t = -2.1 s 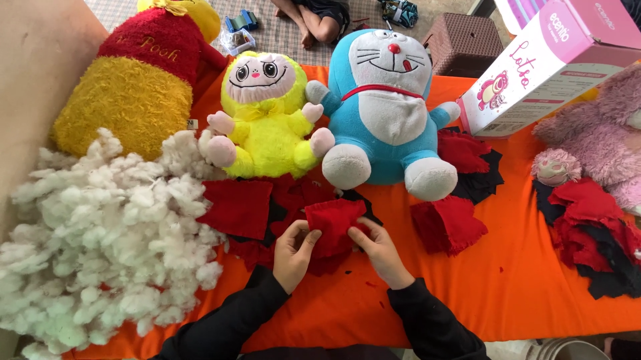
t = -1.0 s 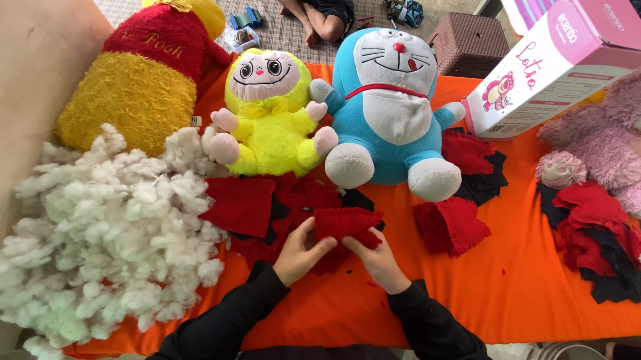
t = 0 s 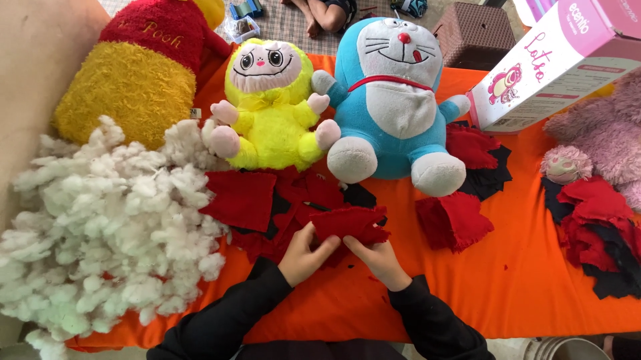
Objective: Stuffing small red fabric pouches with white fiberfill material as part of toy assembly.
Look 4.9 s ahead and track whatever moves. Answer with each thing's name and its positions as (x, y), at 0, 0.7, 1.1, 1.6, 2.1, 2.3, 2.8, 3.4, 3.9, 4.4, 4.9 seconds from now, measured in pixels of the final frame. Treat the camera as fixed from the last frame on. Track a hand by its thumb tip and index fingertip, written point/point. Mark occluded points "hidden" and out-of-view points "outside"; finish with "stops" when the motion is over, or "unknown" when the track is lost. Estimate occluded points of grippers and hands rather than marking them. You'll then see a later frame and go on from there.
small red fabric pouch: (349, 224) (355, 230) (357, 229) (357, 231) (351, 223) (352, 225) (343, 217) (354, 204) stops
white fiberfill clump: hidden hidden hidden hidden hidden hidden hidden hidden (174, 186) (362, 215) (341, 230)
left hand: (336, 239)/(336, 236) (340, 233)/(344, 234) (341, 238)/(344, 240) (341, 235)/(340, 245) (337, 229)/(338, 238) (334, 232)/(335, 238) (326, 221)/(326, 226) (189, 205)/(150, 179) (172, 204)/(155, 196) (355, 222)/(355, 198) (338, 229)/(347, 205)
right hand: (346, 239)/(343, 233) (344, 243)/(340, 228) (343, 240)/(344, 239) (345, 241)/(342, 234) (344, 240)/(342, 233) (342, 242)/(340, 235) (353, 231)/(348, 228) (373, 221)/(382, 203) (371, 221)/(377, 208) (373, 224)/(359, 216) (347, 235)/(348, 215)

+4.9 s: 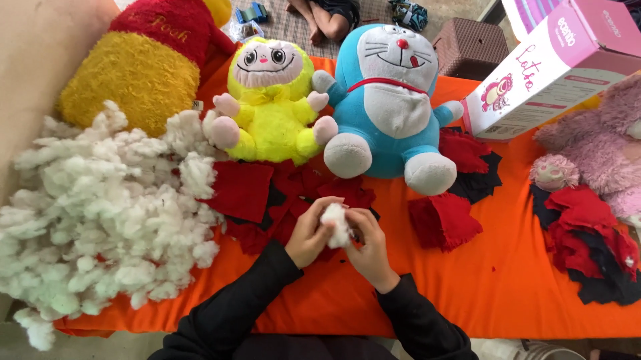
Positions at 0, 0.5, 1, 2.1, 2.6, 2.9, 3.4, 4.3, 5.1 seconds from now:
white fiberfill clump: (335, 224) (297, 195) (342, 210) (330, 209) (328, 208) (324, 209) (332, 212) (323, 203) (330, 218)
small white fiberfill tuft: hidden (392, 206) (410, 204) stops
small white fiberfill tuft: hidden hidden hidden (368, 217) (374, 222) (362, 217) (354, 231) (381, 218) (344, 234)
left hand: (332, 221)/(342, 200) (309, 197)/(309, 181) (339, 220)/(336, 213) (334, 220)/(333, 204) (337, 218)/(336, 204) (336, 219)/(335, 204) (337, 228)/(340, 207) (329, 214)/(331, 202) (337, 230)/(341, 222)
right hand: (341, 230)/(343, 210) (380, 200)/(384, 188) (350, 228)/(357, 206) (373, 221)/(382, 215) (370, 220)/(371, 214) (360, 226)/(364, 222) (345, 235)/(346, 223) (375, 221)/(390, 216) (346, 241)/(347, 225)

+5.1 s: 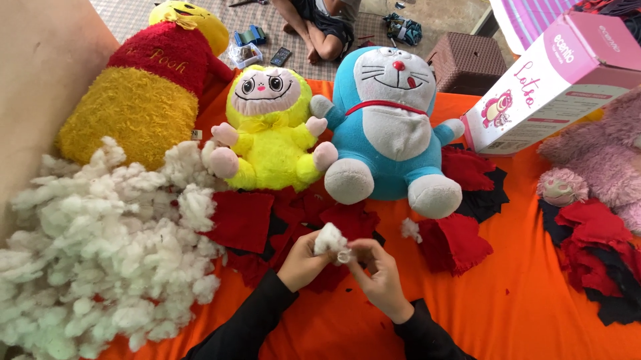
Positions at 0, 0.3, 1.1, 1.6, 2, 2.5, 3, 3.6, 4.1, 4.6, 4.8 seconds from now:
small white fiberfill tuft: (345, 257) (368, 241) (373, 238) (368, 253) (358, 246) (364, 258) (368, 253) (372, 242) (374, 233) (348, 249) (358, 244)
left hand: (337, 252)/(341, 244) (336, 251)/(340, 242) (336, 258)/(342, 240) (337, 257)/(343, 247) (340, 250)/(342, 244) (335, 261)/(349, 248) (335, 261)/(349, 249) (342, 248)/(345, 243) (345, 254)/(349, 232) (343, 250)/(344, 247) (342, 250)/(344, 247)
right hand: (347, 263)/(348, 247) (371, 247)/(373, 238) (374, 241)/(378, 225) (362, 255)/(359, 251) (354, 257)/(354, 234) (352, 259)/(348, 252) (357, 254)/(353, 249) (342, 269)/(344, 235) (379, 241)/(377, 226) (350, 258)/(348, 244) (366, 250)/(365, 236)

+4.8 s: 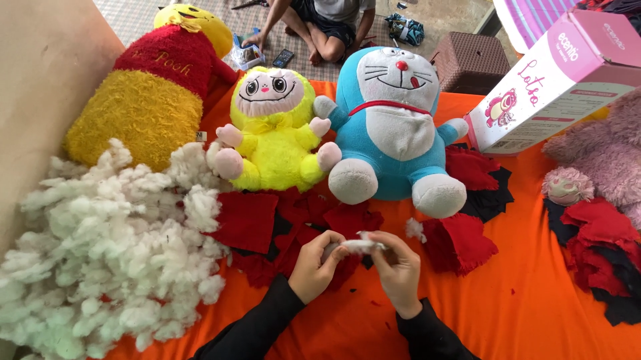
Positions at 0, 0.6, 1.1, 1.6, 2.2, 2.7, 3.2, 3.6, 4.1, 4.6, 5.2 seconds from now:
white fiberfill clump: (332, 249) (220, 200) (229, 203) stops
small white fiberfill tuft: (362, 244) (375, 238) (352, 253) (368, 236) (354, 249) (362, 247) (355, 253) (357, 254) (367, 253) (362, 250) (354, 254)
left hand: (345, 249)/(348, 247) (278, 208)/(243, 193) (347, 259)/(350, 244) (347, 251)/(345, 236) (347, 254)/(350, 245) (348, 255)/(351, 247) (346, 257)/(353, 245) (346, 262)/(355, 252) (349, 271)/(358, 259) (350, 258)/(355, 248) (347, 258)/(351, 247)
right hand: (370, 250)/(369, 236) (378, 244)/(378, 228) (355, 261)/(353, 251) (377, 241)/(379, 228) (357, 256)/(356, 246) (376, 243)/(373, 233) (363, 253)/(359, 244) (363, 252)/(363, 245) (377, 242)/(376, 234) (361, 256)/(357, 242) (359, 259)/(360, 250)

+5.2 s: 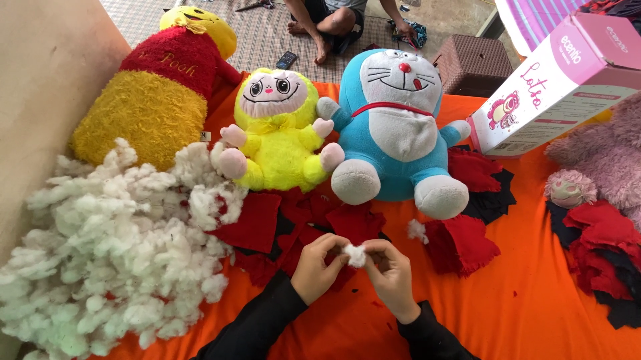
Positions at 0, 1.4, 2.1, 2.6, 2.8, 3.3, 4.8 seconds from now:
small white fiberfill tuft: (355, 255) (355, 251) (355, 253) (357, 241) (348, 239) (363, 247) hidden
right hand: (360, 260)/(360, 250) (368, 254)/(364, 245) (359, 258)/(357, 254) (366, 258)/(379, 233) (343, 272)/(351, 248) (374, 255)/(377, 246) (365, 248)/(362, 231)

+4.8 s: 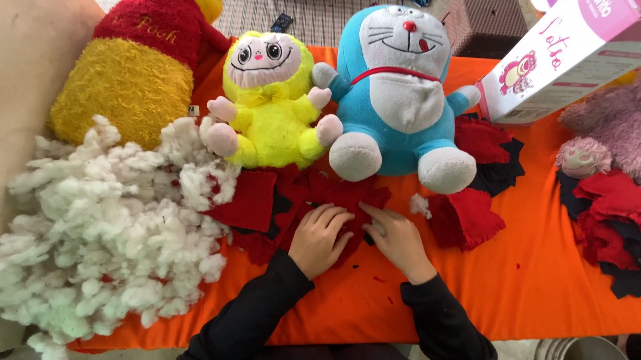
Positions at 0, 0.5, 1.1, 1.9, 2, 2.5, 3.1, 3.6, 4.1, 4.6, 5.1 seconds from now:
small red fabric pouch: (359, 205) (367, 216) (332, 211) (350, 225) (348, 225) (352, 232) (358, 258) (361, 261) (356, 264) (341, 256) (337, 261)
small white fiberfill tuft: hidden hidden (370, 219) (388, 196) (378, 195) (374, 201) (367, 208) (363, 210) (362, 210) (360, 222) (363, 235)
left hand: (352, 232)/(352, 214) (354, 236)/(342, 194) (335, 210)/(332, 192) (351, 223)/(345, 227) (354, 224)/(346, 228) (355, 231)/(353, 237) (349, 233)/(360, 217) (350, 235)/(362, 215) (349, 233)/(356, 228) (348, 229)/(353, 227) (345, 236)/(349, 230)
right hand: (365, 226)/(362, 208) (392, 213)/(387, 229) (372, 224)/(371, 210) (391, 206)/(391, 195) (378, 211)/(377, 193) (371, 212)/(369, 210) (365, 221)/(365, 218) (362, 223)/(360, 218) (361, 225)/(358, 220) (361, 239)/(363, 238) (361, 252)/(371, 250)

